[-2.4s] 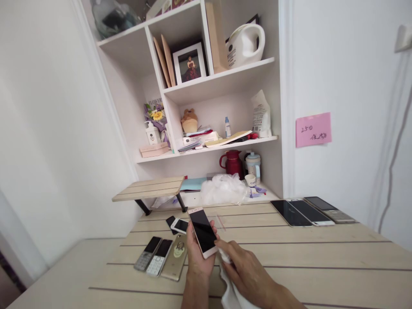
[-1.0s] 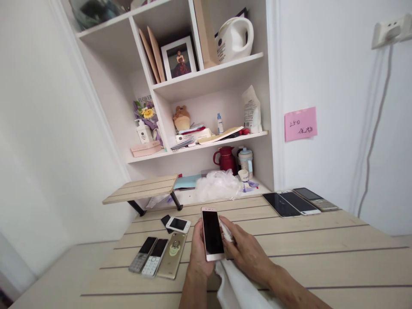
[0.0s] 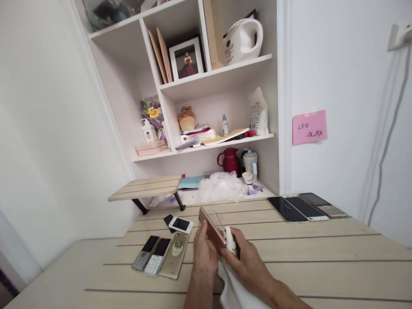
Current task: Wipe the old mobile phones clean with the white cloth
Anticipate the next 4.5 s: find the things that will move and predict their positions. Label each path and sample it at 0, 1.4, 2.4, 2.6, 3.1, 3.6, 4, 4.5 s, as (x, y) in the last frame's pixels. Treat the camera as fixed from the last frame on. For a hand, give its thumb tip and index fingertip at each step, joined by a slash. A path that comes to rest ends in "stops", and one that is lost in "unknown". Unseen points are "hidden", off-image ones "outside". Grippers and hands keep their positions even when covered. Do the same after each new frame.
rose gold smartphone: (212, 230) (224, 239) (206, 231) (204, 230) (201, 229) stops
small spray bottle: (230, 242) (238, 230) (226, 252) (225, 252) (224, 249) (229, 239) (245, 216) (249, 211)
left hand: (209, 222)/(212, 221) (222, 226)/(228, 227) (199, 221)/(205, 219) (196, 221)/(204, 218) (193, 222)/(202, 217) (195, 221)/(203, 215) (193, 221)/(199, 214) (192, 220)/(201, 215)
right hand: (227, 251)/(223, 232) (235, 236)/(233, 215) (230, 261)/(216, 237) (230, 262)/(215, 237) (231, 261)/(216, 233) (233, 248)/(225, 231) (242, 219)/(244, 216) (245, 214)/(248, 210)

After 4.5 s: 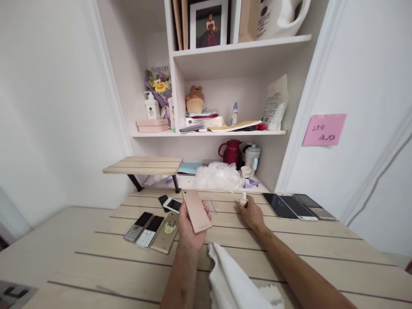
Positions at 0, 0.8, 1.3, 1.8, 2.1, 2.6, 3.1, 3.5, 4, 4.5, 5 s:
rose gold smartphone: (196, 210) (193, 213) (189, 212) (199, 215) (194, 214) (208, 216) (209, 215) (211, 221) (214, 218) (211, 216) (208, 214)
white cloth: (235, 282) (218, 278) (218, 234) (223, 245) (219, 245) (227, 241) (222, 249) (232, 248) (240, 244) (227, 248) (226, 253)
left hand: (189, 203)/(198, 199) (184, 204)/(195, 199) (184, 202)/(194, 198) (190, 204)/(207, 201) (186, 203)/(199, 197) (205, 206)/(215, 204) (205, 209)/(207, 207) (210, 207)/(217, 209) (210, 206)/(216, 208) (207, 205)/(215, 206) (203, 204)/(212, 205)
right hand: (239, 204)/(242, 200) (224, 234)/(228, 242) (231, 194)/(227, 195) (215, 207)/(219, 210) (212, 216)/(206, 210) (218, 215)/(210, 202) (211, 224)/(203, 211) (217, 214)/(210, 200) (223, 212)/(216, 197) (216, 224)/(204, 207) (213, 226)/(202, 209)

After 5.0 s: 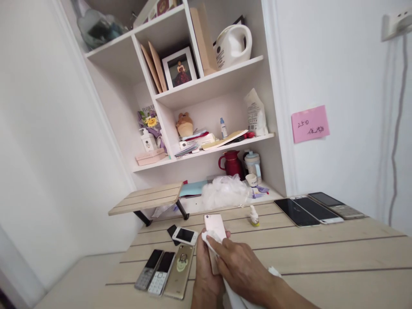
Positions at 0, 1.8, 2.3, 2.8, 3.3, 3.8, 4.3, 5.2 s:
rose gold smartphone: (216, 242) hidden (214, 234) (204, 235) (196, 236) (196, 235) (195, 235) (191, 236)
white cloth: (233, 290) (238, 281) (231, 284) (225, 285) (220, 283) (228, 292) (223, 295) (220, 296)
right hand: (224, 255)/(209, 236) (230, 236)/(224, 215) (227, 248)/(219, 225) (228, 270)/(214, 240) (226, 276)/(207, 246) (229, 268)/(209, 240) (230, 276)/(208, 241) (228, 280)/(202, 251)

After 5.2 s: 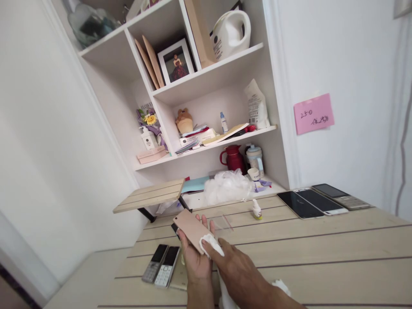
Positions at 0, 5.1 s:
rose gold smartphone: (194, 232) (223, 237)
white cloth: (224, 288) (239, 280)
left hand: (182, 231)/(190, 218) (214, 226)/(223, 222)
right hand: (231, 272)/(205, 246) (223, 244)/(209, 239)

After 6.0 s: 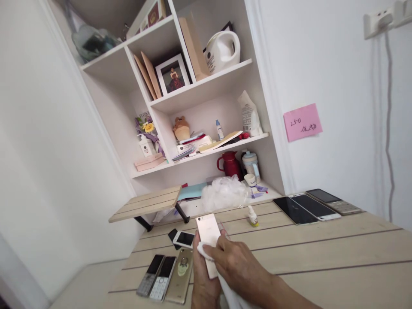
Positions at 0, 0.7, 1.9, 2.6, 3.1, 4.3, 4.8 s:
rose gold smartphone: (210, 244) (212, 247) (211, 243) (213, 237) (215, 262) (223, 262) (219, 256)
white cloth: (229, 288) (239, 281) (229, 293) (231, 291) outside outside outside
left hand: (208, 241)/(208, 230) (207, 234)/(212, 228) (203, 236)/(213, 233) (206, 228)/(218, 229) (211, 243)/(220, 245) (218, 244)/(229, 249) (215, 243)/(228, 244)
right hand: (220, 254)/(204, 247) (226, 238)/(213, 227) (219, 263)/(206, 261) (219, 266)/(206, 265) (230, 262)/(218, 251) (239, 285)/(223, 271) (236, 289)/(221, 274)

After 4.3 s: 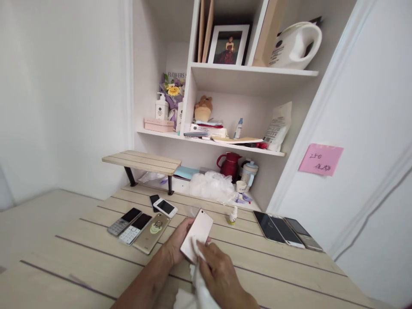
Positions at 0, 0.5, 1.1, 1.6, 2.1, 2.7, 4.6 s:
rose gold smartphone: (197, 236) (196, 230) (196, 230) (194, 227) (199, 230) (199, 231) (211, 240)
white cloth: (200, 288) (196, 287) (199, 288) (194, 287) (196, 289) (204, 280) (216, 273)
left hand: (199, 221)/(207, 229) (197, 219)/(207, 224) (195, 217)/(205, 220) (188, 213)/(200, 218) (195, 217)/(205, 222) (195, 217)/(205, 223) (213, 226)/(216, 230)
right hand: (205, 257)/(195, 242) (201, 260)/(193, 243) (205, 255)/(199, 239) (200, 261)/(193, 242) (203, 259)/(195, 244) (208, 249)/(202, 236) (222, 238)/(221, 221)

